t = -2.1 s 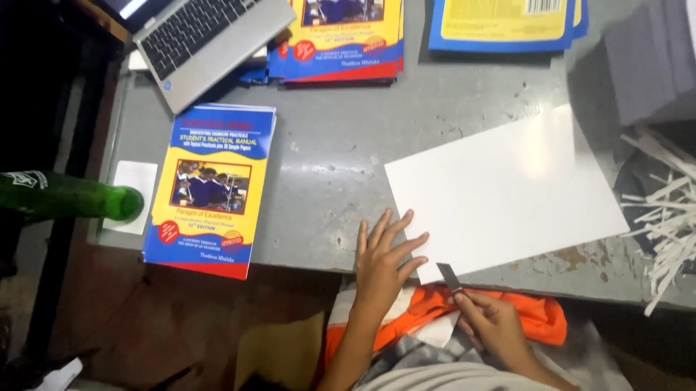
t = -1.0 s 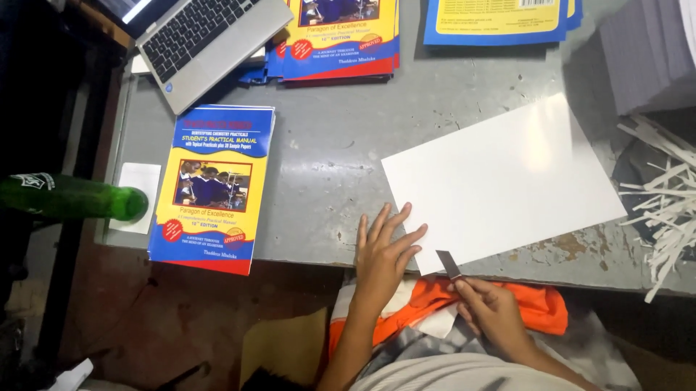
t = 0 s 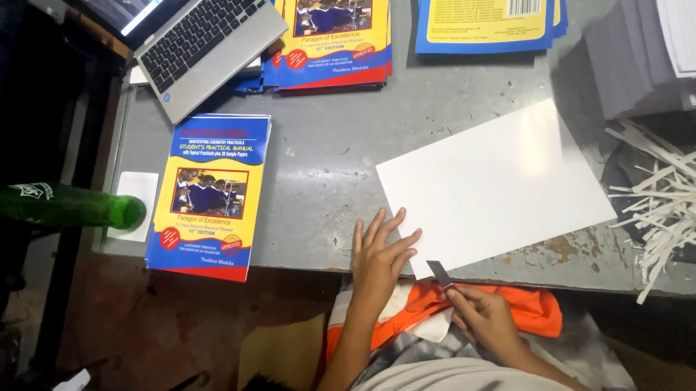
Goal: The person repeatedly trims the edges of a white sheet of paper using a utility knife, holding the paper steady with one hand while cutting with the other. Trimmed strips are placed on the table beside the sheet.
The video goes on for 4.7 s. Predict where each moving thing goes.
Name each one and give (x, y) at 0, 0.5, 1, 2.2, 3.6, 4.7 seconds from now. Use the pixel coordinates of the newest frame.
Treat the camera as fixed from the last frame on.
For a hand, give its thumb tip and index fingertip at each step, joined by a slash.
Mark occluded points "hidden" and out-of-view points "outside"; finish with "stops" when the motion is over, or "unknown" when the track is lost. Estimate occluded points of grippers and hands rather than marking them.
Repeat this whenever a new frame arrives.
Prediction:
utility knife: (446, 283) (441, 279) (442, 280) outside (686, 207) outside
white sheet of paper: (492, 189) (492, 189) (492, 189) (493, 198) (543, 203) (543, 203)
left hand: (414, 251)/(422, 233) (414, 250)/(421, 233) (414, 250)/(421, 234) (419, 274)/(417, 229) outside/(688, 196) outside
right hand: (451, 293)/(442, 305) (445, 289)/(434, 298) (444, 290)/(434, 298) outside (689, 217)/(682, 211) outside

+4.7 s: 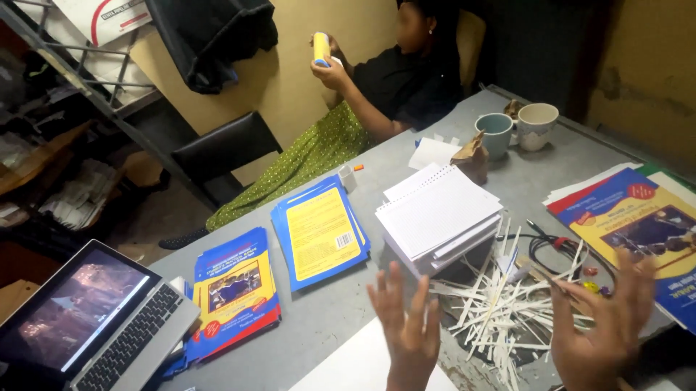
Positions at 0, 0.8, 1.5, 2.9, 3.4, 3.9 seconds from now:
utility knife: (552, 280) (544, 276) (453, 313) (425, 355) (423, 359) (433, 358)
left hand: (435, 300)/(424, 278) (381, 317)/(356, 303) (354, 323)/(354, 318) unknown
right hand: (554, 285)/(568, 289) (543, 264)/(549, 271) (455, 322)/(453, 316) (425, 365)/(421, 359) (425, 369)/(420, 365) (434, 368)/(438, 354)

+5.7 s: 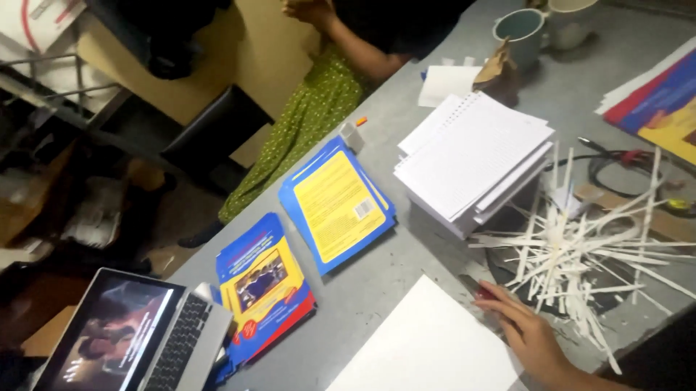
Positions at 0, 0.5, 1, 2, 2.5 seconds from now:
utility knife: (483, 290) (490, 291) (484, 297) (466, 312) (479, 294)
white sheet of paper: (426, 350) (426, 350) (426, 350) (426, 350) (414, 371)
right hand: (498, 319)/(476, 303) (500, 322)/(475, 301) (494, 312)/(491, 280) outside/(446, 342) (485, 297)/(486, 289)

